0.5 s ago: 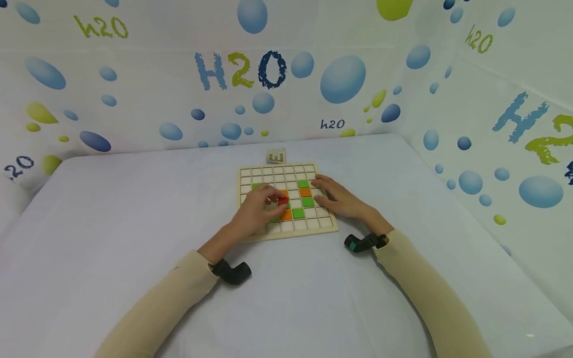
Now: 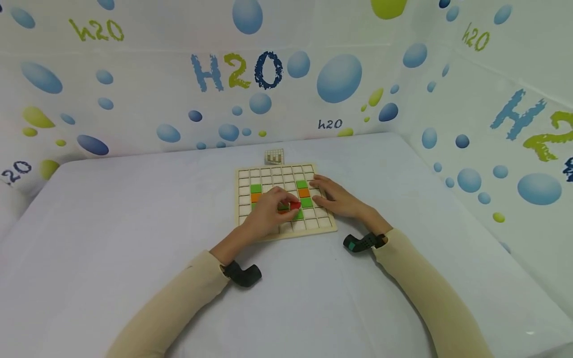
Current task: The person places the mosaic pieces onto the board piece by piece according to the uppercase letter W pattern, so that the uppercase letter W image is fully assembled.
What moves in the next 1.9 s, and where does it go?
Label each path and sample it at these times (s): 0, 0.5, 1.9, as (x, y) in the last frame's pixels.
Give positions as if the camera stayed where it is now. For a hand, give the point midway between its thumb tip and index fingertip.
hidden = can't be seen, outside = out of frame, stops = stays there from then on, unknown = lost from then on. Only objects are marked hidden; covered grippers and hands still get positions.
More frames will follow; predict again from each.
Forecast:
red quarter-circle mosaic tile: (295, 206) (306, 211) (308, 211)
left hand: (292, 208) (302, 214) (304, 214)

